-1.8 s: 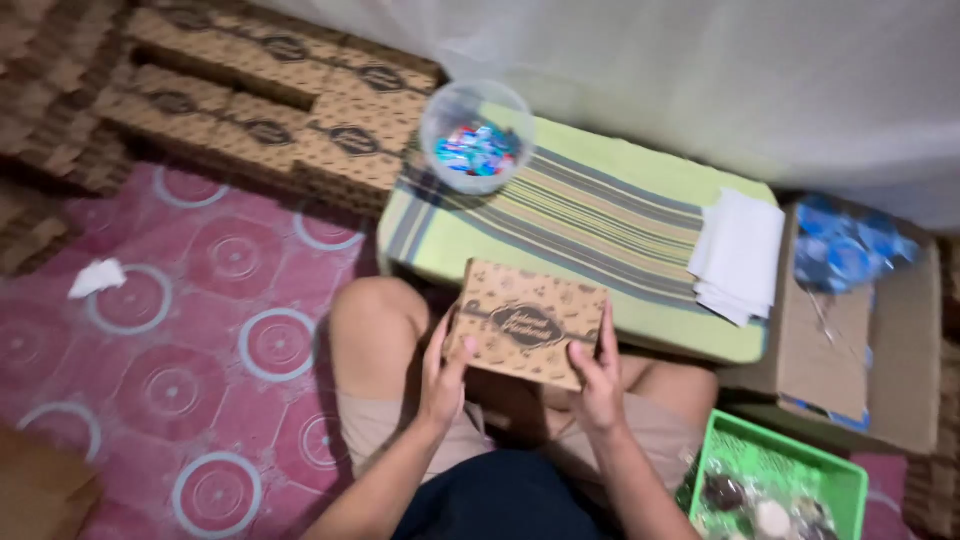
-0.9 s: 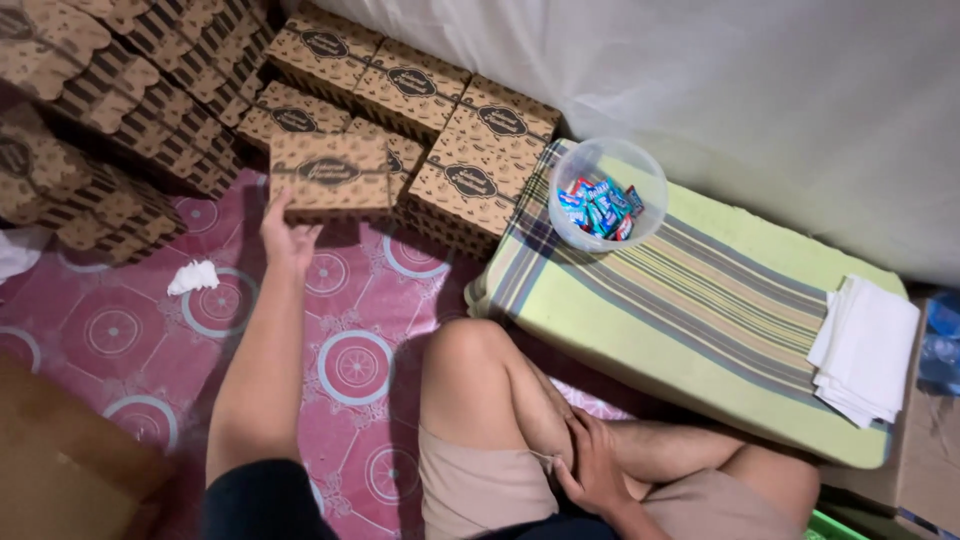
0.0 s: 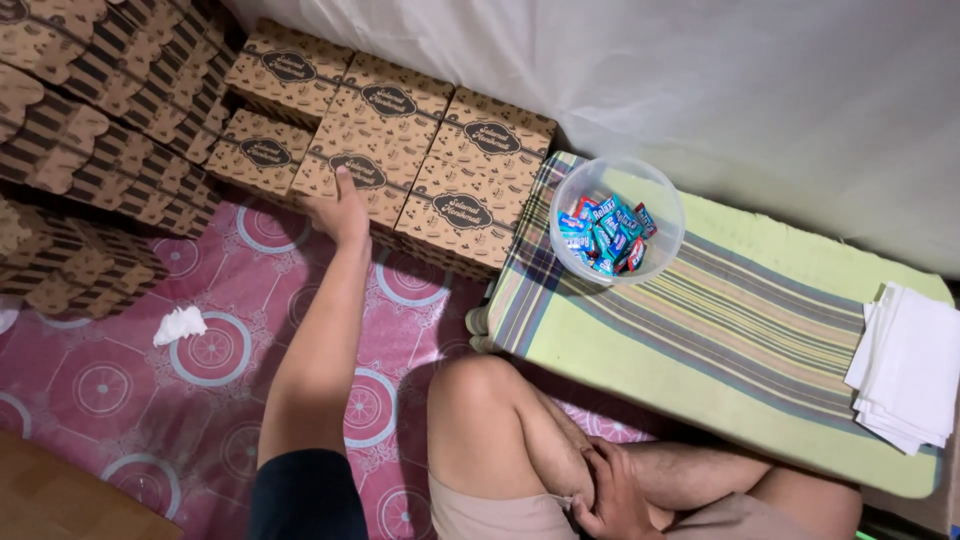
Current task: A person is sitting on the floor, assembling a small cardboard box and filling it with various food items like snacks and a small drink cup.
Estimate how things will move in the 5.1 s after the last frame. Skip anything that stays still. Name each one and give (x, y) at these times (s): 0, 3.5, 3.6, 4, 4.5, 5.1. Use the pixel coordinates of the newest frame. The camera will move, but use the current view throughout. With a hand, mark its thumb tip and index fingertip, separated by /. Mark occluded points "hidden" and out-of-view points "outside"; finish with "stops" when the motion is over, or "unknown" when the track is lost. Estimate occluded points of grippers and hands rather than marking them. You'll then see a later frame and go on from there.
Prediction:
closed printed cardboard snack box: (357, 174) hidden hidden (398, 202) stops
open cardboard snack box with striped sides: hidden outside outside (826, 462) (740, 378) (745, 387)
right hand: (571, 496)/(587, 447) outside outside (959, 432)/(904, 408) (699, 476)/(705, 450) (691, 457)/(685, 440)

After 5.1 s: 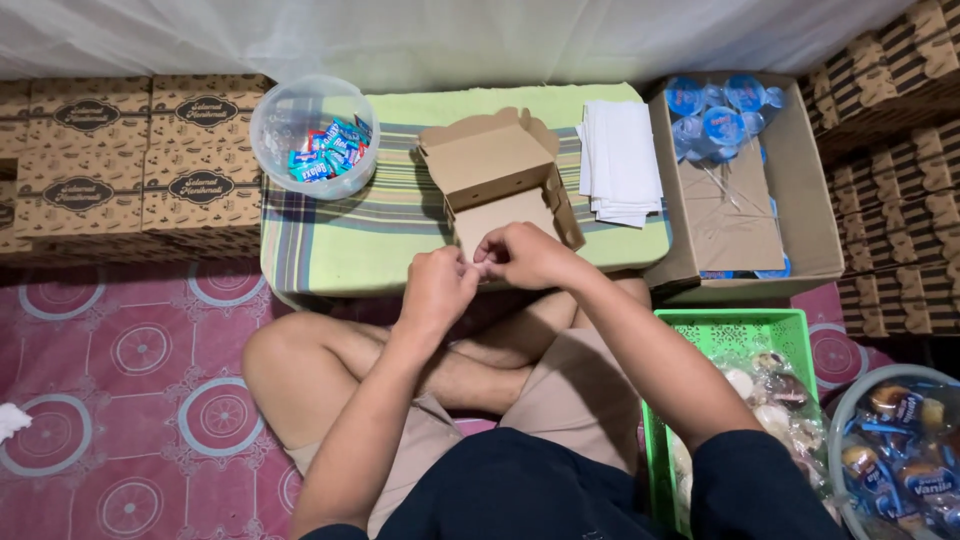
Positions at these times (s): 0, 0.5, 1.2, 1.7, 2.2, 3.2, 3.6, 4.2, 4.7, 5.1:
white paper napkin: (621, 158) (621, 158) (621, 158) (621, 158) (621, 158) (621, 158) (621, 158) (630, 157) (621, 174) (524, 249)
left hand: (469, 270)/(463, 275) (447, 267)/(439, 267) (414, 143)/(415, 153) (429, 115)/(424, 107) (422, 132)/(422, 117) (479, 248)/(429, 213) (446, 252)/(427, 221) (470, 273)/(445, 249) (523, 291)/(508, 269) (535, 273)/(527, 271)
right hand: (490, 273)/(485, 264) (486, 254)/(482, 246) (575, 146)/(569, 148) (569, 140)/(570, 134) (587, 135)/(588, 127) (651, 199)/(668, 192) (664, 194)/(673, 187) (657, 191)/(663, 187) (666, 200)/(667, 196) (574, 267)/(587, 249)

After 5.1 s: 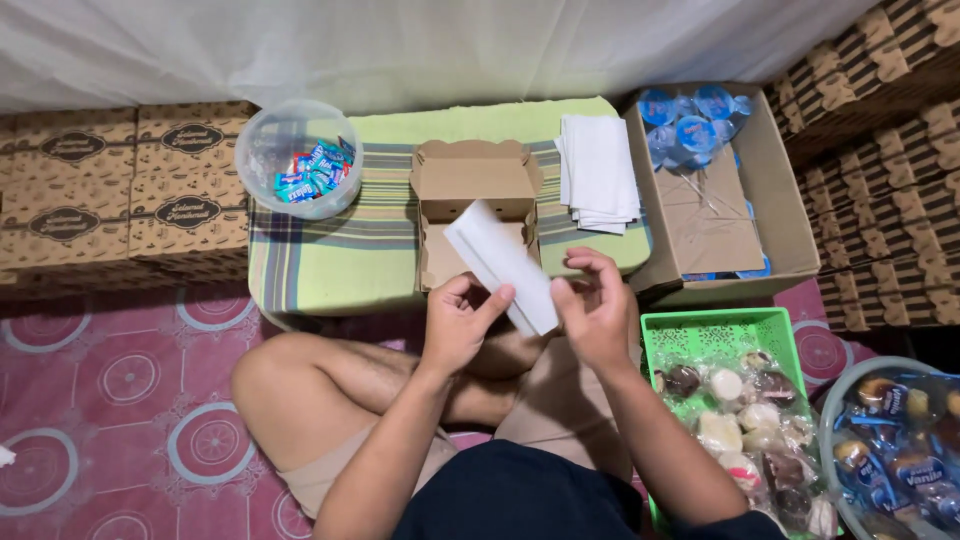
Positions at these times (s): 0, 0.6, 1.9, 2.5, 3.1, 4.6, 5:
white paper napkin: (501, 267) (492, 278) (483, 247) (492, 234) (494, 239) (493, 241) (481, 244)
left hand: (514, 290)/(506, 288) (496, 313)/(492, 302) (448, 218)/(460, 173) (444, 209)/(469, 176) (485, 224)/(494, 175) (504, 208)/(516, 176) (463, 194)/(473, 186)
right hand: (552, 282)/(563, 264) (547, 271)/(549, 261) (506, 208)/(506, 206) (449, 288)/(469, 274) (442, 309)/(469, 292) stops

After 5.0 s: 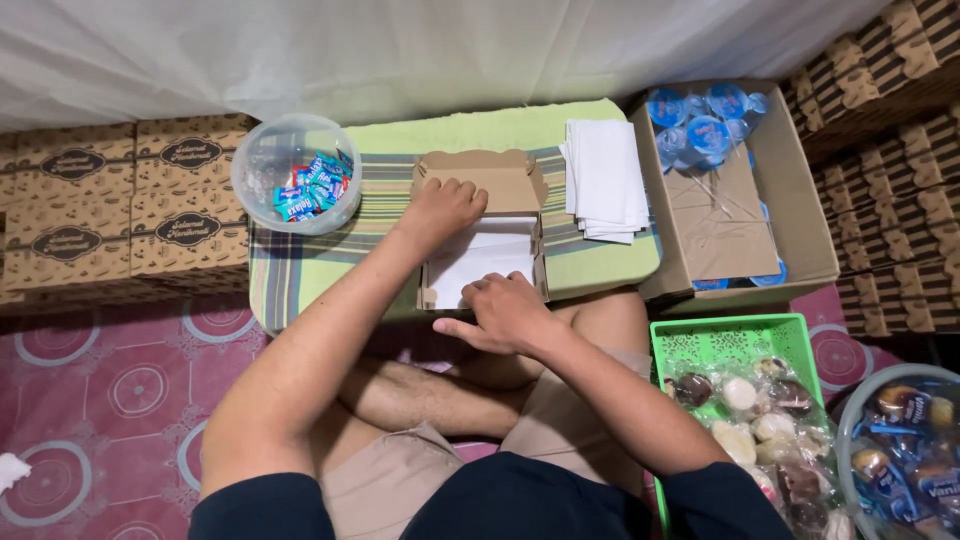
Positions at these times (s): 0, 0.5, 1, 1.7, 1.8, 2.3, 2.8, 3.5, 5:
clear water cup with blue lid: (675, 147) (675, 147) (675, 147) (675, 147) (675, 147) (675, 147) (675, 147) (679, 147) (629, 231)
left hand: (466, 203)/(476, 194) (445, 216)/(482, 182) (453, 222)/(468, 203) (455, 202)/(464, 201) (454, 204)/(468, 196) (463, 206)/(483, 183) (480, 231)/(491, 184) (408, 277)/(389, 255) (414, 280)/(383, 258)
right hand: (438, 320)/(475, 307) (433, 320)/(470, 303) (437, 318)/(474, 301) (420, 304)/(449, 279) (421, 304)/(449, 279) (432, 286)/(469, 270) (457, 320)/(475, 281) (671, 166)/(694, 147) (646, 214)/(602, 228)

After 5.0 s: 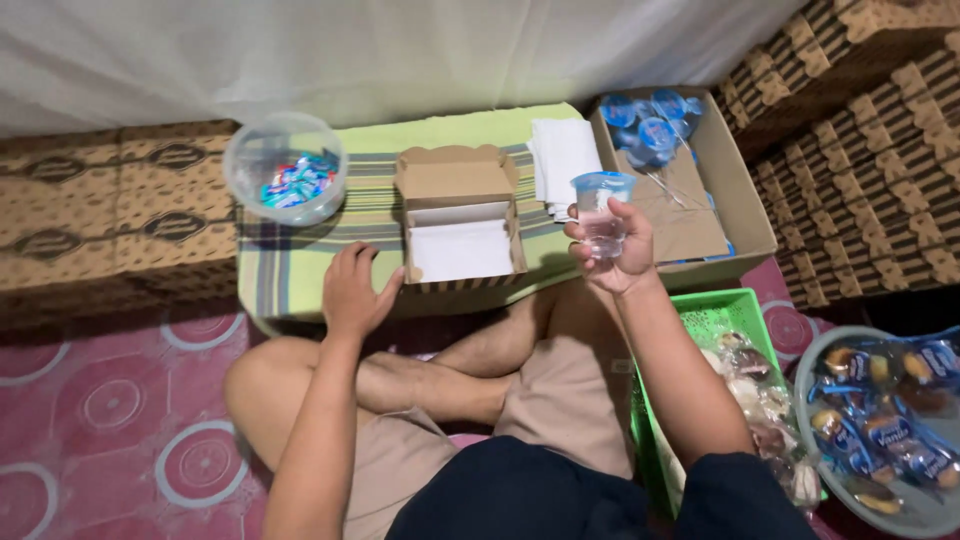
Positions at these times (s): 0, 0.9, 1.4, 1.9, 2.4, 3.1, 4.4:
clear water cup with blue lid: (602, 214) (512, 245) (450, 240) (443, 251) (436, 258) (439, 249) (439, 249)
thin clear straw: hidden hidden hidden hidden hidden (689, 202) (533, 209)
left hand: (406, 271)/(375, 252) (396, 265)/(379, 252) (409, 258)/(405, 257) (417, 266)/(411, 255) (447, 298)/(409, 251) (398, 284)/(397, 269) (406, 294)/(395, 277)
right hand: (616, 198)/(578, 213) (523, 205)/(486, 230) (450, 214)/(466, 214) (449, 229)/(449, 222) (442, 252)/(447, 226) (696, 231)/(701, 224) (558, 221)/(553, 214)

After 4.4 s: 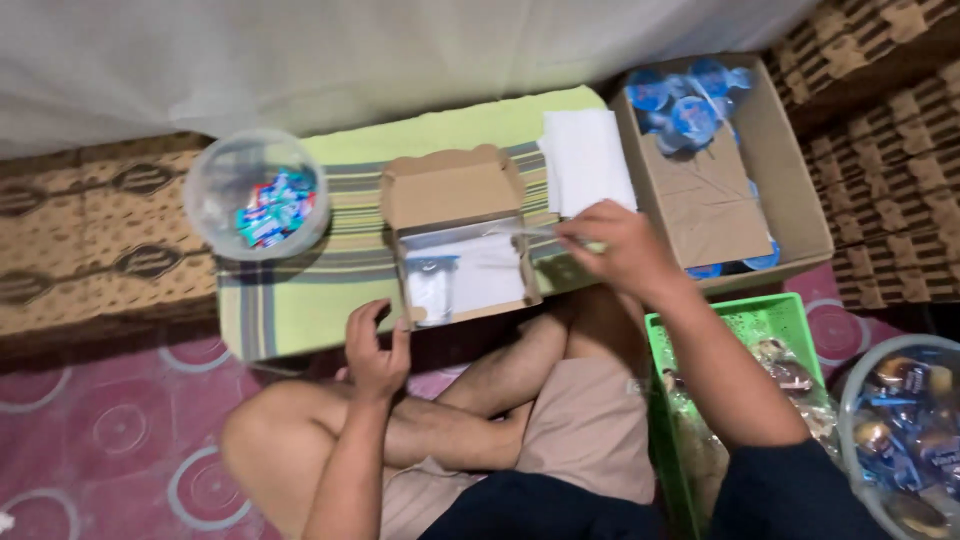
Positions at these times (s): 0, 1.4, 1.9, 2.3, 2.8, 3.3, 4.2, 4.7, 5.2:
thin clear straw: (540, 234) hidden hidden hidden hidden (456, 284) stops
round pastry in clear wrapper: hidden outside outside outside (537, 471) (505, 434) (479, 483) (478, 452) (486, 444)
left hand: (401, 320)/(389, 301) (372, 337)/(376, 318) unknown
right hand: (569, 238)/(564, 230) (926, 519)/outside outside outside (585, 484)/(605, 421) (538, 425)/(535, 414) (528, 435)/(526, 439) (537, 406)/(530, 411) (549, 392)/(544, 394)

